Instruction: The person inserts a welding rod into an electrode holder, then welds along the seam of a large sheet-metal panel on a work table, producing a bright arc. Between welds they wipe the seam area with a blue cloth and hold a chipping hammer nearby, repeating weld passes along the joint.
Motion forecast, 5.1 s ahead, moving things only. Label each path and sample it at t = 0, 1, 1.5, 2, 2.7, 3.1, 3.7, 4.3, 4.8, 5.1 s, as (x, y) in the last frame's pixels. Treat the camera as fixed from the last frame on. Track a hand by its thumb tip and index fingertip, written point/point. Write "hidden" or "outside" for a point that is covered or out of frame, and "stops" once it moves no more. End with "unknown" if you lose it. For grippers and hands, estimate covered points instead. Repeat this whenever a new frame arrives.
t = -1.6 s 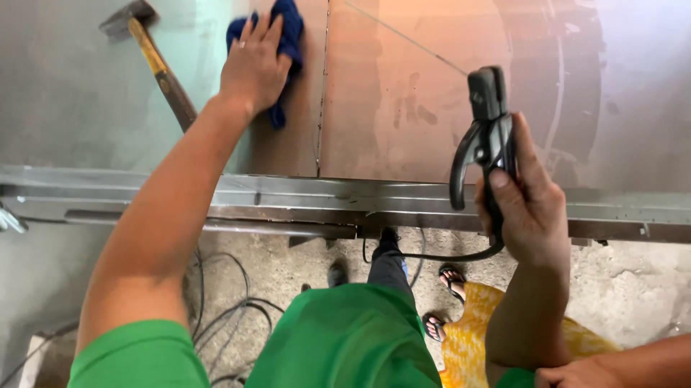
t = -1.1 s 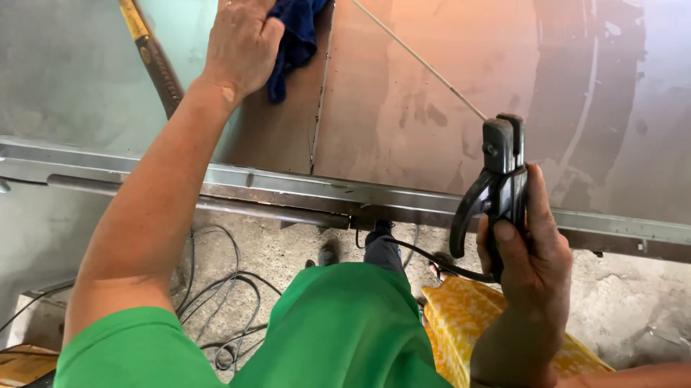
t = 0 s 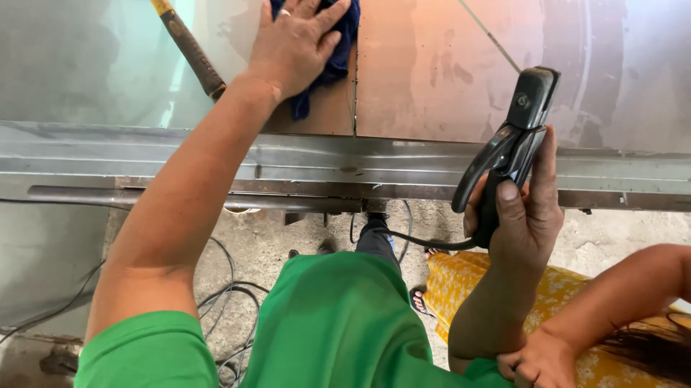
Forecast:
blue cloth: (327, 48) hidden hidden (332, 63) (332, 64) (331, 60) (316, 49) (313, 61) stops
black electrode holder with welding rod: (514, 151) (562, 167) (570, 158) (534, 134) (530, 127) (552, 158) (602, 132) (616, 122) (611, 132) (572, 127)
right hand: (507, 186)/(549, 139) (553, 197)/(603, 157) (563, 184)/(615, 130) (530, 159)/(570, 119) (526, 150)/(566, 107) (546, 196)/(598, 137) (603, 170)/(640, 107) (623, 157)/(654, 96) (640, 167)/(659, 97) (604, 156)/(605, 94)

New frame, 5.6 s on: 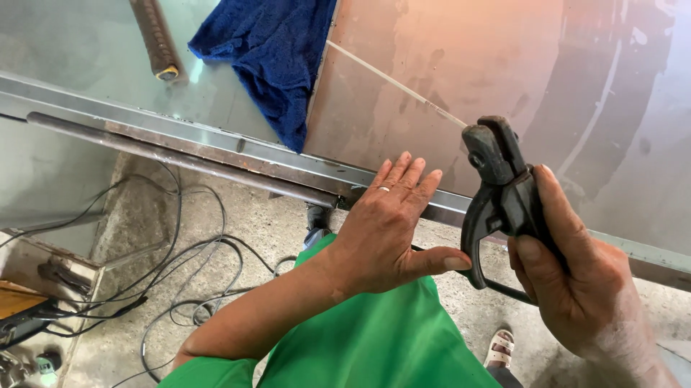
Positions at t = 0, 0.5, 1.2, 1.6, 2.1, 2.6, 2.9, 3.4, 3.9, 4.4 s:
blue cloth: (272, 56) (272, 56) (272, 56) (272, 56) (272, 56) (272, 56) (272, 56) (286, 39) (342, 34) (341, 46)
black electrode holder with welding rod: (505, 199) (503, 199) (503, 197) (507, 195) (495, 173) (493, 169) (492, 168) (553, 162) (625, 166) (624, 140)
left hand: (461, 270)/(428, 170) (460, 268)/(428, 173) (462, 267)/(425, 170) (458, 259)/(429, 173) (451, 234)/(426, 173) (452, 230)/(426, 170) (452, 228)/(426, 170) (268, 41)/outside (345, 32)/outside (318, 32)/(304, 23)
right hand: (527, 241)/(546, 170) (521, 243)/(542, 173) (520, 247)/(542, 178) (521, 241)/(540, 169) (508, 214)/(536, 149) (504, 209)/(530, 143) (505, 209)/(529, 142) (553, 203)/(602, 139) (615, 203)/(667, 158) (603, 172)/(658, 143)

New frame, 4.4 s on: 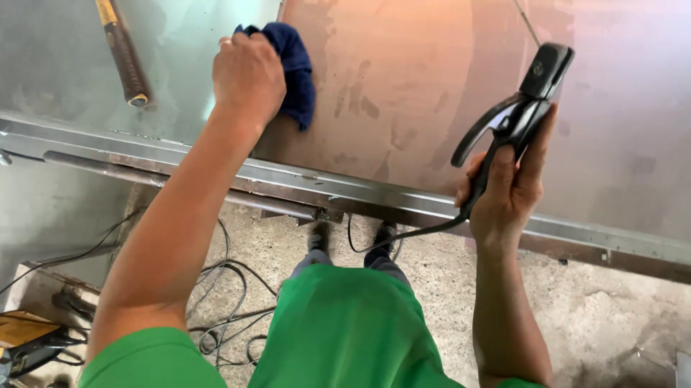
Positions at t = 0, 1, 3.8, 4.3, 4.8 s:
blue cloth: (289, 67) hidden hidden (274, 250) (224, 274)
black electrode holder with welding rod: (523, 119) (502, 156) (501, 202) (489, 216) (374, 371)
right hand: (509, 149)/(554, 119) (529, 150)/(515, 147) (529, 180)/(510, 196) (533, 214)/(499, 211) (362, 384)/(404, 376)

